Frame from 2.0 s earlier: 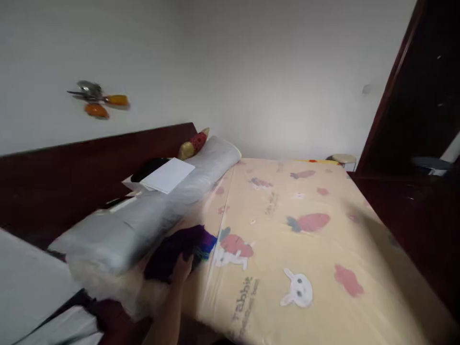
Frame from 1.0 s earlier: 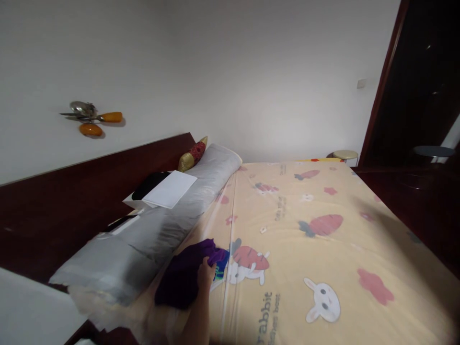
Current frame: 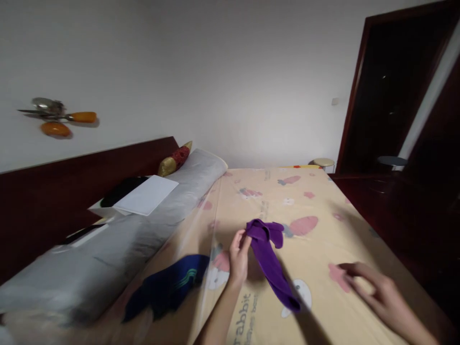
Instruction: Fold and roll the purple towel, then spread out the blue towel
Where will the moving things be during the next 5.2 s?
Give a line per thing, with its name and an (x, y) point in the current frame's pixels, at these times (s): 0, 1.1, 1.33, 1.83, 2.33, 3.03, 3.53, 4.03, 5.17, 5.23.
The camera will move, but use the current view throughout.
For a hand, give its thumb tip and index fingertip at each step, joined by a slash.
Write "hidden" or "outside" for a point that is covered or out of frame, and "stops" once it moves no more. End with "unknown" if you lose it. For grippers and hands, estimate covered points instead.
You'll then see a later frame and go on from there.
purple towel: (267, 251) (304, 289) (300, 290) (293, 298) (296, 313) (307, 305) (306, 307) (306, 310) (297, 264) (297, 263)
left hand: (248, 236)/(248, 233) (289, 273)/(286, 268) (282, 267)/(279, 263) (300, 297)/(297, 293) (294, 300)/(295, 288) (246, 262)/(243, 259) unknown
right hand: (335, 287)/(331, 278) (320, 265)/(314, 270) (319, 271)/(312, 270) (287, 310)/(289, 305) (302, 321)/(311, 313) (390, 299)/(388, 300) unknown

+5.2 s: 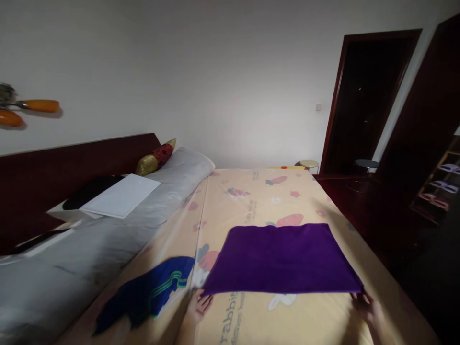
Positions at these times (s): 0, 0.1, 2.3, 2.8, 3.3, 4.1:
purple towel: (282, 258) (282, 257) hidden (284, 278) (284, 275) (284, 279)

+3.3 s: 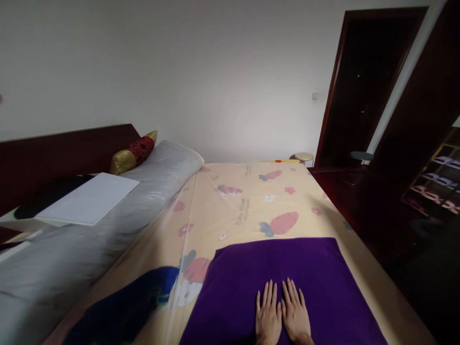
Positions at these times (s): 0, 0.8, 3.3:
purple towel: (279, 287) (279, 291) (278, 266)
left hand: (280, 306)/(277, 286) (255, 307)/(255, 288) (264, 273)/(265, 258)
right hand: (284, 303)/(283, 285) (303, 301)/(305, 283) (277, 272)/(275, 260)

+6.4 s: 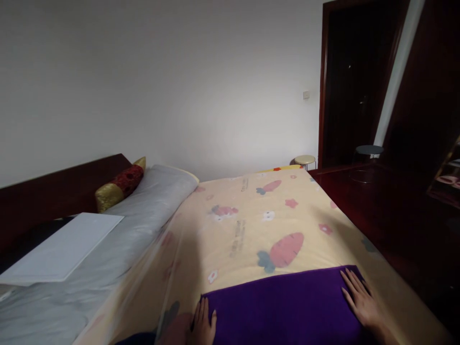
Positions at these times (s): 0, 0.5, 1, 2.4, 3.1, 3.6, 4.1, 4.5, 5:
purple towel: (286, 319) (287, 316) (284, 317) (282, 327) outside outside outside outside outside
left hand: (210, 315)/(206, 302) (272, 298)/(270, 279) (281, 298)/(276, 279) (226, 304)/(221, 289) unknown
right hand: (343, 293)/(342, 274) (343, 292)/(342, 273) (340, 289)/(339, 271) (328, 286)/(329, 271) unknown

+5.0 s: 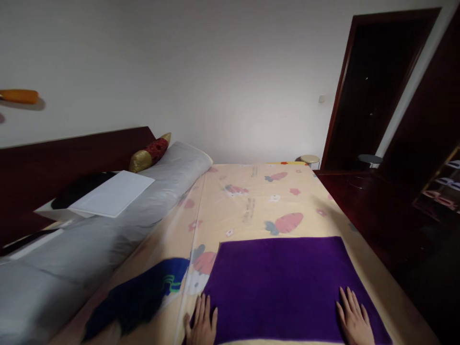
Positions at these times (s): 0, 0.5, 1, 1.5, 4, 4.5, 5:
purple towel: (282, 286) (280, 279) (279, 271) (281, 268) (285, 261) (283, 255) (303, 252)
left hand: (215, 312)/(211, 294) (258, 289)/(260, 274) (253, 279)/(256, 265) (227, 269)/(225, 258) (280, 239)/(276, 235) (273, 233)/(275, 232) (254, 195)/(252, 196)
right hand: (335, 308)/(340, 289) (296, 289)/(295, 274) (289, 277)/(288, 264) (329, 271)/(329, 259) unknown

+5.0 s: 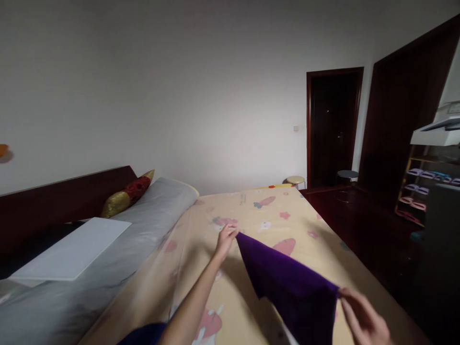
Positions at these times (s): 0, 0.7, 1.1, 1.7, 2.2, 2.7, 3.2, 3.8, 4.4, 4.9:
purple towel: (295, 286) (266, 285) (264, 274) (266, 284) (259, 277) (271, 318) (276, 333) outside outside (278, 341)
left hand: (240, 228)/(238, 229) (196, 254)/(197, 244) (195, 254)/(195, 249) unknown
right hand: (338, 306)/(336, 296) (321, 233)/(320, 229) (319, 233)/(321, 226) (329, 241)/(330, 236) (306, 231)/(309, 227) outside/(333, 342) outside outside outside unknown

